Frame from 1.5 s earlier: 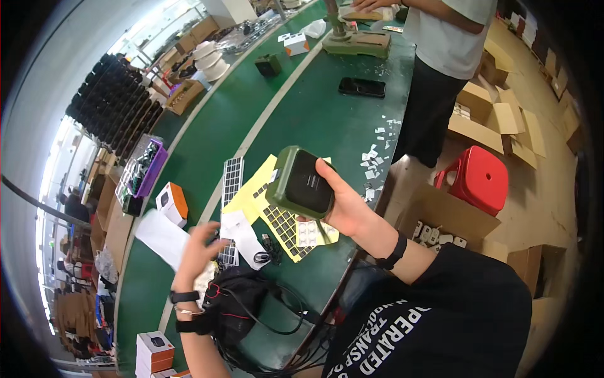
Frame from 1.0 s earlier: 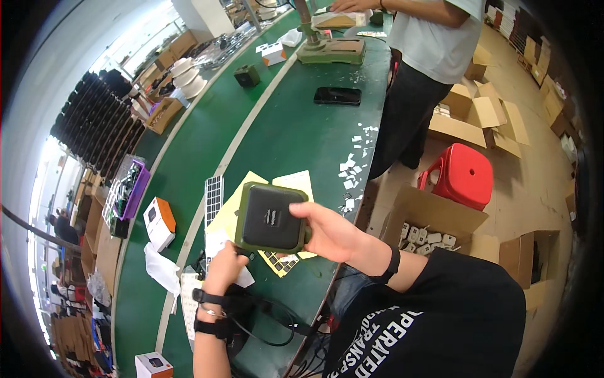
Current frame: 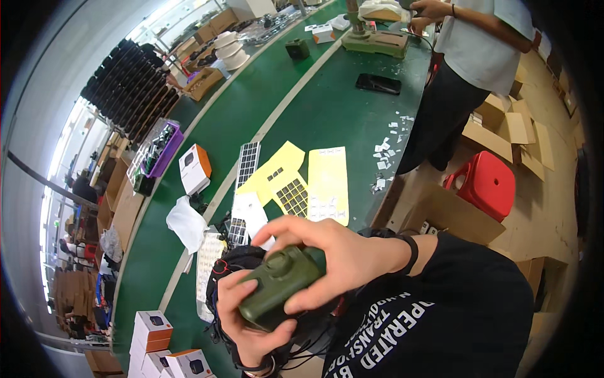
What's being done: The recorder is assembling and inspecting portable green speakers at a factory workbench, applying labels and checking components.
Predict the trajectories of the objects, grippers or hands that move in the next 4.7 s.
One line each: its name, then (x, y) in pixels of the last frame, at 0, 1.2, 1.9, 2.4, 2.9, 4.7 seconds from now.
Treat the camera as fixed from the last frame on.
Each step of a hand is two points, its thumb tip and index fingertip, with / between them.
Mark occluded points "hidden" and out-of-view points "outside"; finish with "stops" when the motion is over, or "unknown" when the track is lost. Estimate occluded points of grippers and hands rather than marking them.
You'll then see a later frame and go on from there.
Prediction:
green portable speaker: (281, 286) (250, 273) (249, 274) (255, 272) (248, 273) hidden
left hand: (301, 320)/(247, 281) (221, 286)/(246, 262) (217, 286)/(237, 259) (242, 299)/(228, 265) (231, 312)/(225, 274) (261, 337)/(258, 330)
right hand: (296, 307)/(261, 243) (281, 237)/(256, 224) (273, 316)/(253, 227) (280, 304)/(248, 230) (271, 294)/(249, 239) unknown

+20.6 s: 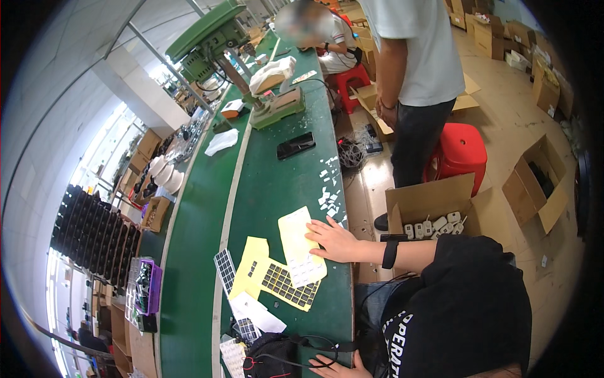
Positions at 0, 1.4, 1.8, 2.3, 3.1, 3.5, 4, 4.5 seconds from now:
right hand: (312, 253)/(309, 235) (311, 264)/(307, 230) (312, 265)/(308, 234) unknown

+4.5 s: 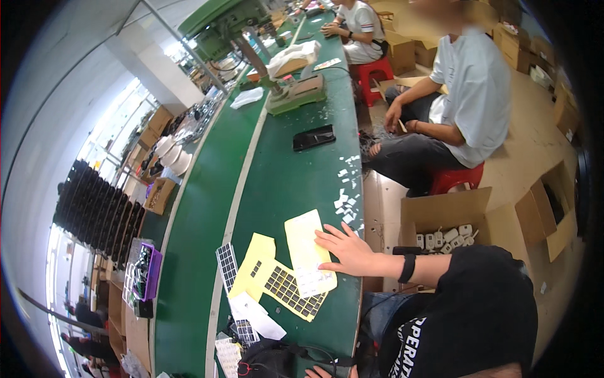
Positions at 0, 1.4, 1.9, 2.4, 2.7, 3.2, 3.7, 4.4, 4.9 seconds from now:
green portable speaker: hidden (178, 366) (178, 366) hidden hidden hidden (244, 327) (279, 343) (274, 354)
left hand: (355, 365)/(315, 368) outside (110, 373)/outside (152, 219)/(140, 211) (163, 298)/(148, 293) (159, 369)/(155, 345) outside outside outside
right hand: (321, 268)/(319, 238) (335, 233)/(333, 219) (334, 237)/(332, 223) (330, 250)/(328, 240) (329, 248)/(327, 238) (247, 369)/(210, 334) outside outside/(231, 364) outside/(217, 356)

